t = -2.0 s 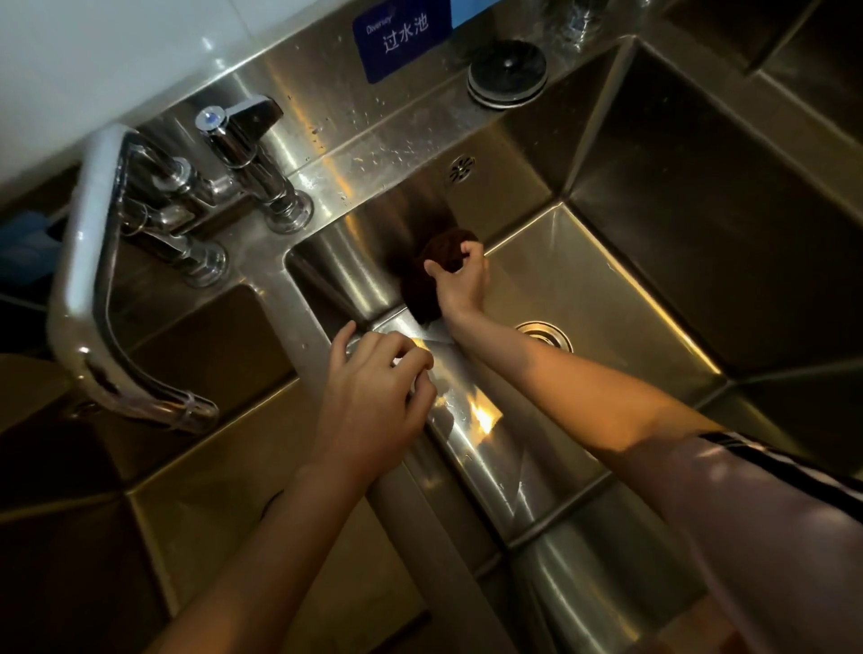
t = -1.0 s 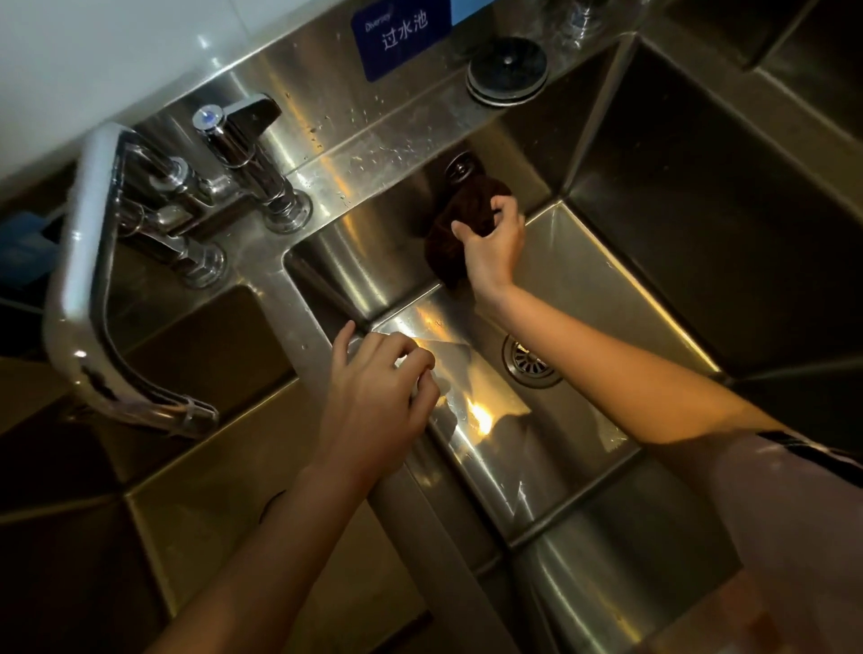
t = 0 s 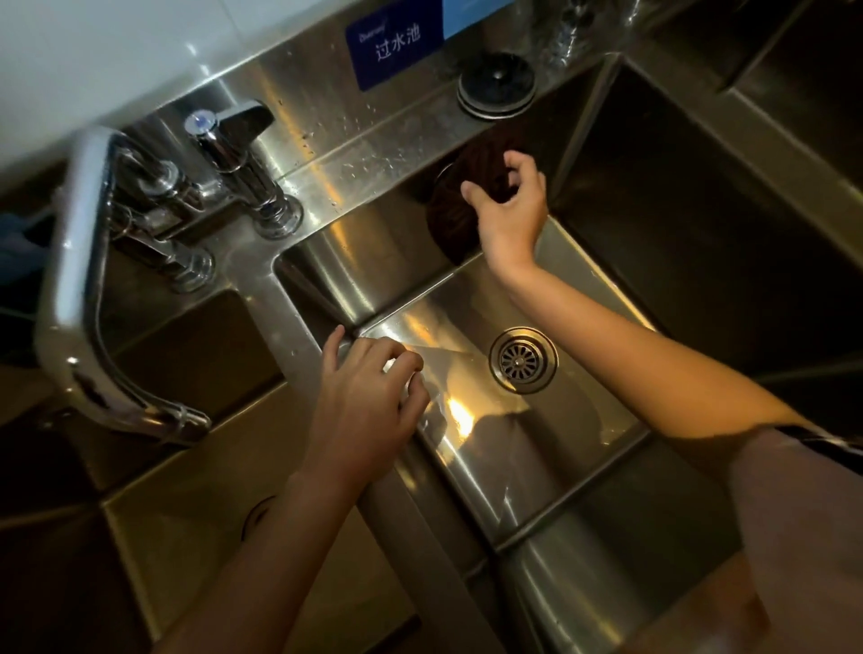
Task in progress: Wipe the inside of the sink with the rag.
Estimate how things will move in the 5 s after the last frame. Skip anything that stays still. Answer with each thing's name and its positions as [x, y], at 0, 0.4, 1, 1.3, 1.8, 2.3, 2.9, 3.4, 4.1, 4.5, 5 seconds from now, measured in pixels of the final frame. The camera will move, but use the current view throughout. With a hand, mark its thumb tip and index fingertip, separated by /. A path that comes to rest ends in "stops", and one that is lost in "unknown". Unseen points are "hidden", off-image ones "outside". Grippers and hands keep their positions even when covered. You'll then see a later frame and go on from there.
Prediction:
dark brown rag: [467, 197] [475, 267] [486, 190] [491, 214] [499, 242] [511, 180] [508, 242] [543, 153] [528, 228] [582, 116] [548, 197]
right hand: [465, 189]/[494, 164] [469, 266]/[492, 247] [492, 174]/[523, 156] [494, 207]/[519, 187] [508, 232]/[526, 210] [519, 165]/[545, 140] [511, 231]/[530, 215] [549, 138]/[578, 111] [540, 210]/[556, 196] [590, 115]/[613, 87] [545, 203]/[565, 190]

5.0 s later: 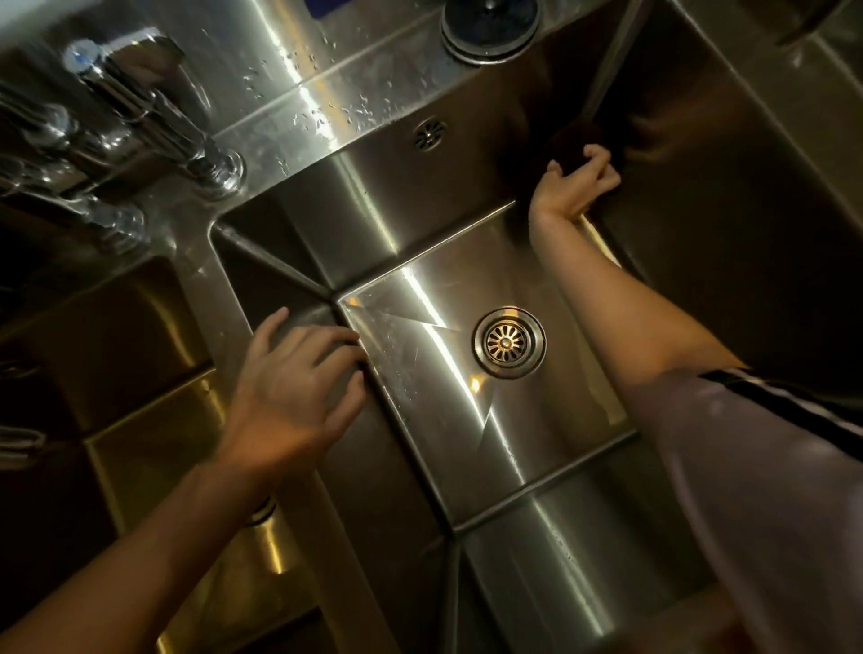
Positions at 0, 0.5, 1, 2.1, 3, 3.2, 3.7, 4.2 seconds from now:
dark brown rag: [556, 162] [542, 190] [587, 110] [564, 178] [571, 224] [574, 214] [631, 122] [576, 221]
right hand: [551, 170]/[577, 155] [552, 177]/[573, 191] [599, 101]/[640, 90] [573, 171]/[600, 166] [575, 227]/[602, 225] [581, 214]/[607, 211] [629, 140]/[664, 147] [576, 230]/[601, 244]

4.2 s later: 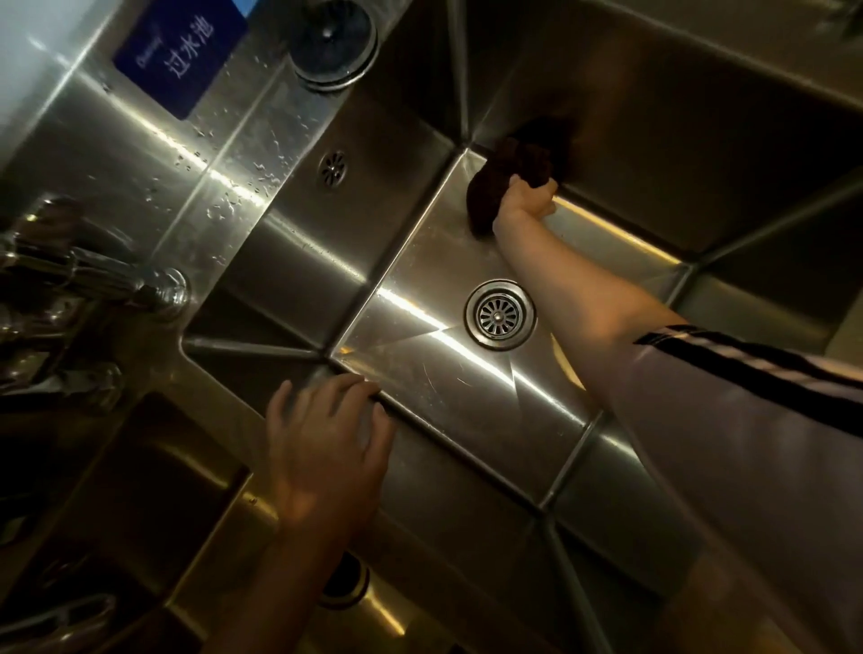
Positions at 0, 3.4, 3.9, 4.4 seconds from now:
dark brown rag: [503, 178] hidden hidden [594, 218]

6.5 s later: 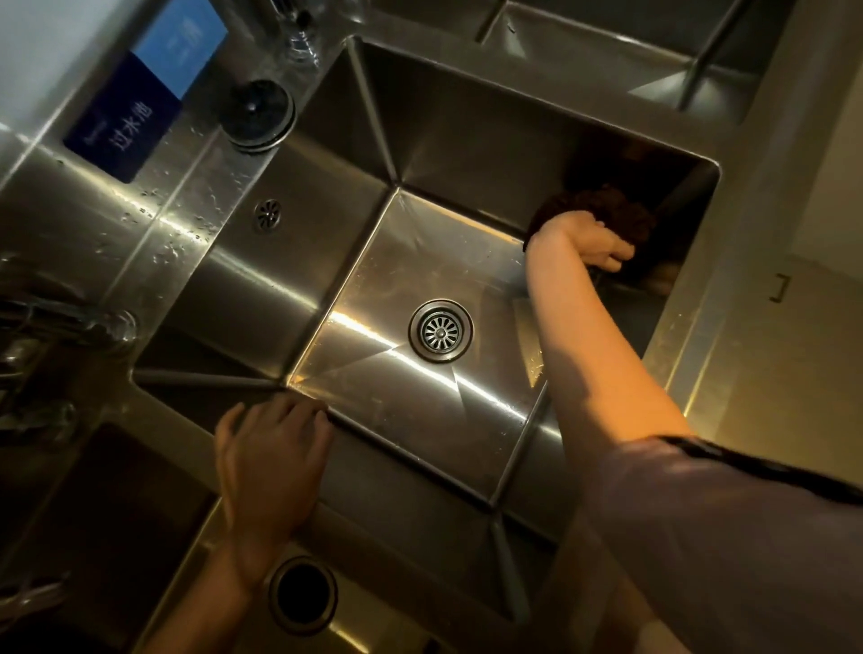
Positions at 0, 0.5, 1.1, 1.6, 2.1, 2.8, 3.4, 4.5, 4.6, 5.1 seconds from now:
dark brown rag: hidden hidden [500, 257] [515, 257] [408, 234] [328, 365] [330, 382] [509, 420] [515, 395] [538, 309]
left hand: [318, 416]/[320, 420] [315, 416]/[317, 422] [317, 412]/[318, 415] [318, 411]/[317, 408] [318, 410]/[319, 407] [314, 406]/[315, 402] [306, 406]/[308, 397] [514, 495]/[500, 488] [518, 483]/[504, 475] [519, 462]/[500, 452]

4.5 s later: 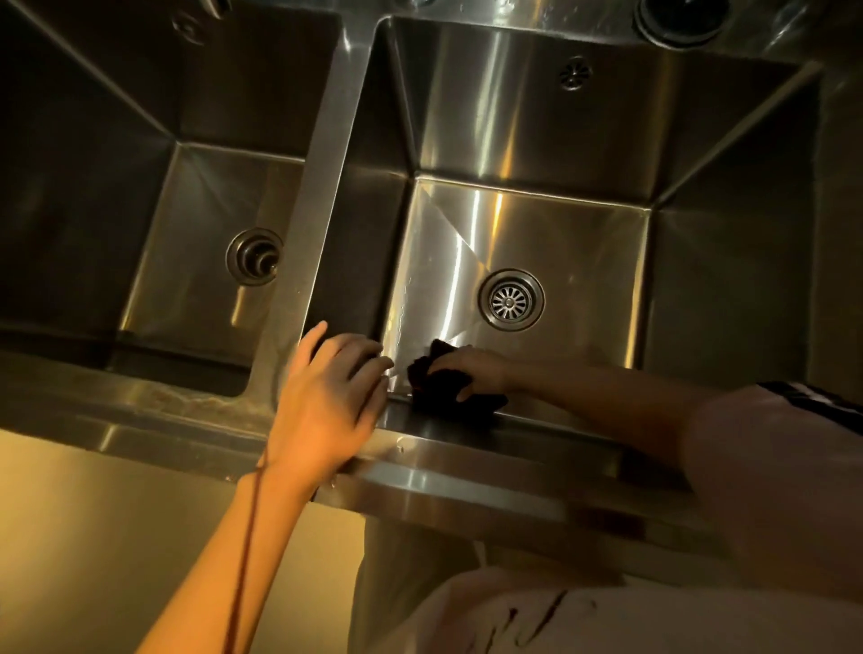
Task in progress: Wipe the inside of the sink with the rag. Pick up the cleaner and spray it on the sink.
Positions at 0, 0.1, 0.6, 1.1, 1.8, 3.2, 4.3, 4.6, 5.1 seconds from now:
dark brown rag: [448, 386] [473, 385] [565, 388] [485, 378] [460, 316] [606, 434] outside outside outside
left hand: [386, 375]/[388, 367] [397, 376]/[399, 367] [414, 373]/[418, 359] [377, 354]/[384, 344] [357, 344]/[358, 330] [447, 301]/[466, 245] outside outside outside
right hand: [461, 400]/[432, 368] [485, 408]/[465, 365] [581, 415]/[580, 350] [497, 400]/[492, 359] [470, 323]/[478, 279] [615, 433]/[693, 425] outside outside unknown

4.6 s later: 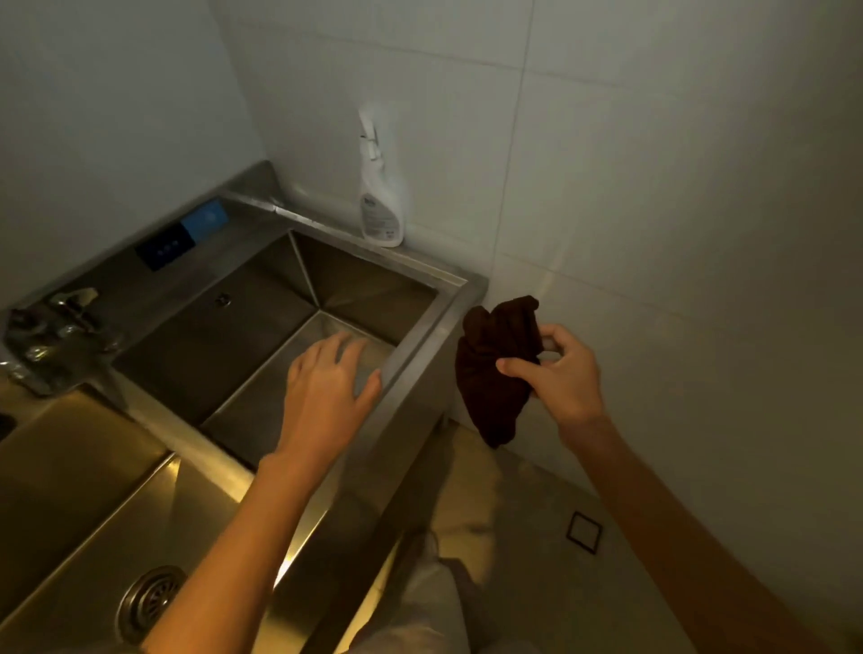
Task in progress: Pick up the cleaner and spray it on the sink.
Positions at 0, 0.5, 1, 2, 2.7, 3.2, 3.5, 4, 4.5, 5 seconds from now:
dark brown rag: [496, 367] [451, 266] [446, 244] [457, 264] [415, 237] [370, 272] [341, 337] [180, 644] outside outside
white spray bottle of cleaner: [379, 197] [379, 197] [379, 197] [383, 188] [349, 197] [275, 269] [225, 401] outside outside hidden
left hand: [374, 372]/[360, 342] [367, 261]/[351, 232] [394, 232]/[353, 197] [405, 208]/[357, 183] [362, 209]/[320, 177] [307, 274]/[254, 261] [278, 396]/[200, 412] outside unknown
right hand: [493, 365]/[517, 337] [450, 263]/[468, 238] [447, 240]/[459, 220] [458, 264]/[474, 247] [413, 236]/[429, 218] [374, 269]/[370, 244] [345, 336]/[331, 307] [180, 644]/[138, 598] outside outside

